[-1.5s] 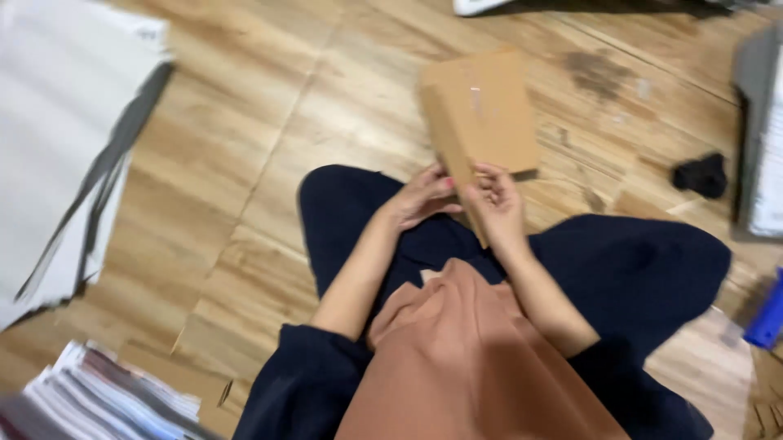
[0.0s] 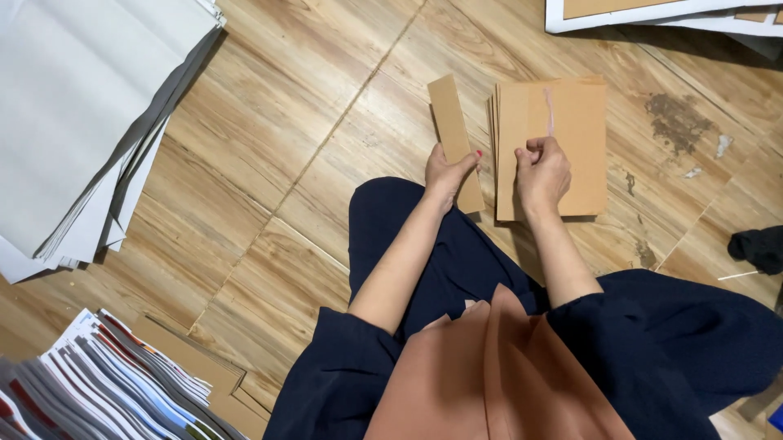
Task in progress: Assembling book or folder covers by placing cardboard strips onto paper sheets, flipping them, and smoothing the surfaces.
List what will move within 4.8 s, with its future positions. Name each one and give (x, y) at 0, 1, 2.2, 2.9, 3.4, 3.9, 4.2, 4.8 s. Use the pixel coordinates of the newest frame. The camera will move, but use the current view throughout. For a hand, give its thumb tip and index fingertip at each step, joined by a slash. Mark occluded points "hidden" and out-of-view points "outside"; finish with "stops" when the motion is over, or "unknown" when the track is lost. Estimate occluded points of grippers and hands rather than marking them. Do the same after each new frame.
brown cardboard strip: (455, 143) (468, 146) (460, 142) (469, 148) stops
right hand: (520, 151)/(530, 147) (501, 155)/(532, 143) (533, 185)/(539, 183) (503, 189)/(532, 175) (503, 191)/(531, 178) stops

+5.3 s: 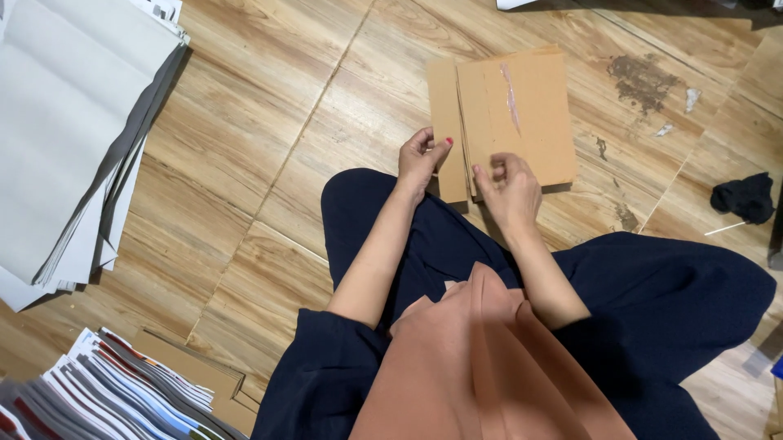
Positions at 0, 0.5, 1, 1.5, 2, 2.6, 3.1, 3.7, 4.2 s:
brown cardboard strip: (448, 130) (506, 124) (511, 122) (507, 122) (505, 122) (503, 125) (505, 125) (499, 126) (499, 126)
left hand: (449, 142)/(445, 134) (497, 143)/(490, 126) (478, 169)/(462, 128) (477, 171)/(461, 128) (477, 174)/(462, 128) (477, 173)/(463, 127) (479, 174)/(463, 128) (491, 202)/(466, 137) (508, 199)/(470, 144)
right hand: (475, 171)/(492, 164) (513, 181)/(517, 174) (528, 166)/(531, 153) (523, 165)/(525, 146) (519, 170)/(522, 147) (517, 169)/(518, 150) (521, 166)/(523, 147) (564, 166)/(578, 147) (593, 168)/(622, 146)

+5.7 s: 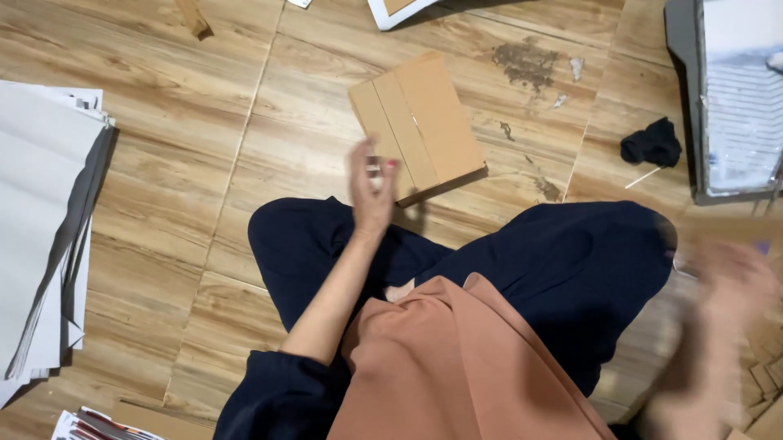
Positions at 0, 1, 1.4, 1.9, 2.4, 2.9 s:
brown cardboard strip: (734, 229) (449, 107) (434, 119) (424, 121) stops
brown cardboard strip: (734, 229) (350, 134) (360, 140) stops
left hand: (390, 160)/(377, 140) (354, 156)/(354, 162) (360, 158)/(358, 162) stops
right hand: (703, 248)/(709, 244) (470, 153)/(476, 149) (459, 156)/(463, 141) (452, 161)/(452, 145) (452, 162)/(449, 147) (441, 195)/(447, 136)

